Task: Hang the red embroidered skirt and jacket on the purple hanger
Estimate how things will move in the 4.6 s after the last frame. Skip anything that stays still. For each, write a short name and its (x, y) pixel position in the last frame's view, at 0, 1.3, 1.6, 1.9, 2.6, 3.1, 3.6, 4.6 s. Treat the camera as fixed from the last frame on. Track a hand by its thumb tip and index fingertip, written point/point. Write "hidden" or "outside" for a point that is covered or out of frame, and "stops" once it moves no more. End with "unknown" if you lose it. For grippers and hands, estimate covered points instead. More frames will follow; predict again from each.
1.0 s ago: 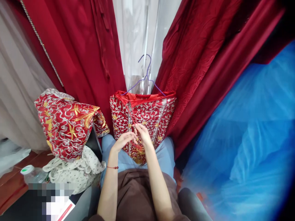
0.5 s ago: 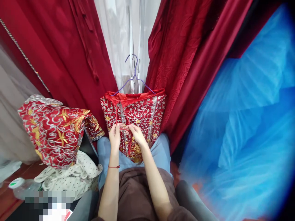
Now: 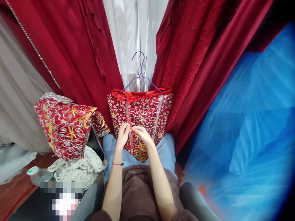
left hand: (128, 123)/(133, 124) (124, 110)/(122, 113) (125, 113)/(122, 116) (126, 113)/(123, 116) (126, 109)/(125, 113) (112, 100)/(115, 103) (121, 96)/(122, 100) (113, 97)/(115, 103)
right hand: (131, 127)/(130, 133) (123, 93)/(121, 92) (128, 107)/(130, 112) (125, 111)/(129, 112) (130, 115)/(128, 111) (134, 98)/(131, 101) (133, 101)/(131, 105) (128, 97)/(123, 101)

